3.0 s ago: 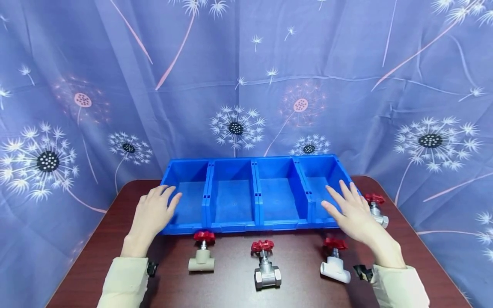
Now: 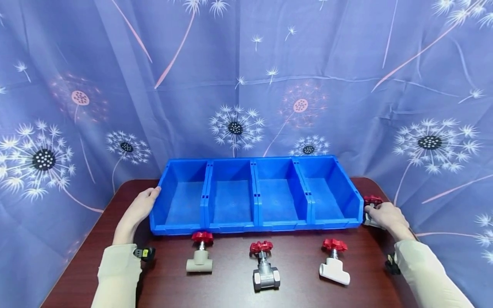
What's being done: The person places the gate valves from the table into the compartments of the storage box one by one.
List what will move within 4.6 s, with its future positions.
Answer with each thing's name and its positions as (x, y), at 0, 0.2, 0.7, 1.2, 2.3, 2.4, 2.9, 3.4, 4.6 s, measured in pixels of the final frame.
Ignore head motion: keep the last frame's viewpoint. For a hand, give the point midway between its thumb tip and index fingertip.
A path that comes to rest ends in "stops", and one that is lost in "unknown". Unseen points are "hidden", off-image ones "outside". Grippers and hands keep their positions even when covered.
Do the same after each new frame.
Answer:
small silver gate valve with red handwheel: (374, 213) (374, 214) (377, 217) (383, 214) (371, 199) (368, 197) (347, 192) (334, 193) (320, 193)

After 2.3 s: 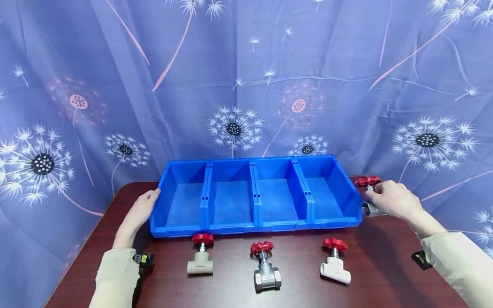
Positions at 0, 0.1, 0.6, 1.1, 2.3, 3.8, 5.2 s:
small silver gate valve with red handwheel: (371, 198) (367, 195) (346, 191) (333, 192) (319, 193) stops
right hand: (374, 197) (370, 194) (350, 190) (337, 190) (321, 191) (318, 190) (348, 194)

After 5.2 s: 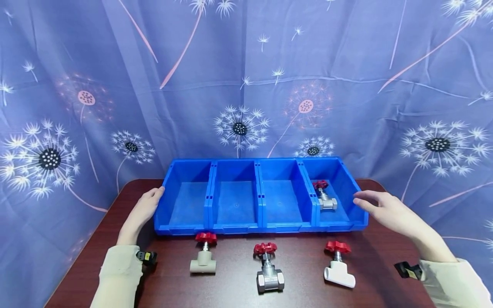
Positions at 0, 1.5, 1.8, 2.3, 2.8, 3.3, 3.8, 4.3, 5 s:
white plastic gate valve with red handwheel: (338, 266) (338, 266) (338, 266) (338, 266) (339, 267) (342, 258) (341, 246) (332, 226) (309, 201)
right hand: (355, 197) (348, 259) (347, 264) (336, 261) (337, 261) (344, 253) (340, 241) (330, 220) (305, 193)

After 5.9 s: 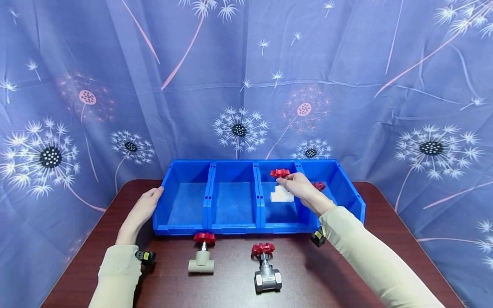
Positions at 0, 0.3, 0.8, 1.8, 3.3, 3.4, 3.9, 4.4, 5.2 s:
white plastic gate valve with red handwheel: (281, 188) (275, 190) (275, 193) (276, 197) stops
right hand: (283, 183) (276, 185) (277, 188) (278, 192) (276, 193) (275, 192) (277, 186) (291, 184) (334, 173)

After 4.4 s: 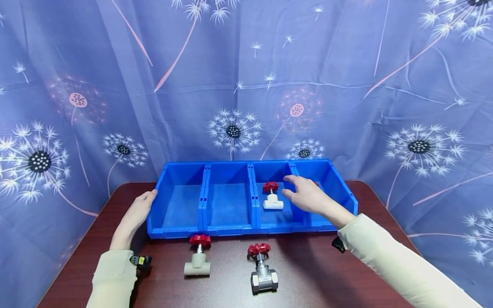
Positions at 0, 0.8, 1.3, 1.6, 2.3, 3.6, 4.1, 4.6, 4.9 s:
left hand: (160, 193) (160, 194) (160, 194) (160, 194) (160, 194) (160, 185) (197, 194) (228, 223) (242, 240)
right hand: (285, 184) (327, 173) (351, 172) (353, 176) (345, 183) stops

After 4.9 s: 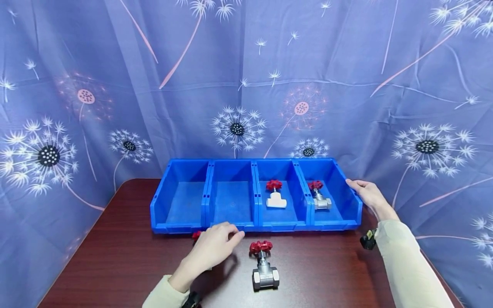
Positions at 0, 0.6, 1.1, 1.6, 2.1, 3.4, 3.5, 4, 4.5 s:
large silver gate valve with red handwheel: (263, 266) (263, 266) (263, 266) (265, 267) (265, 266) (253, 253) (250, 249) (244, 234) (238, 216)
left hand: (244, 238) (256, 260) (266, 266) (267, 265) (269, 263) (259, 247) (257, 243) (248, 229) (241, 210)

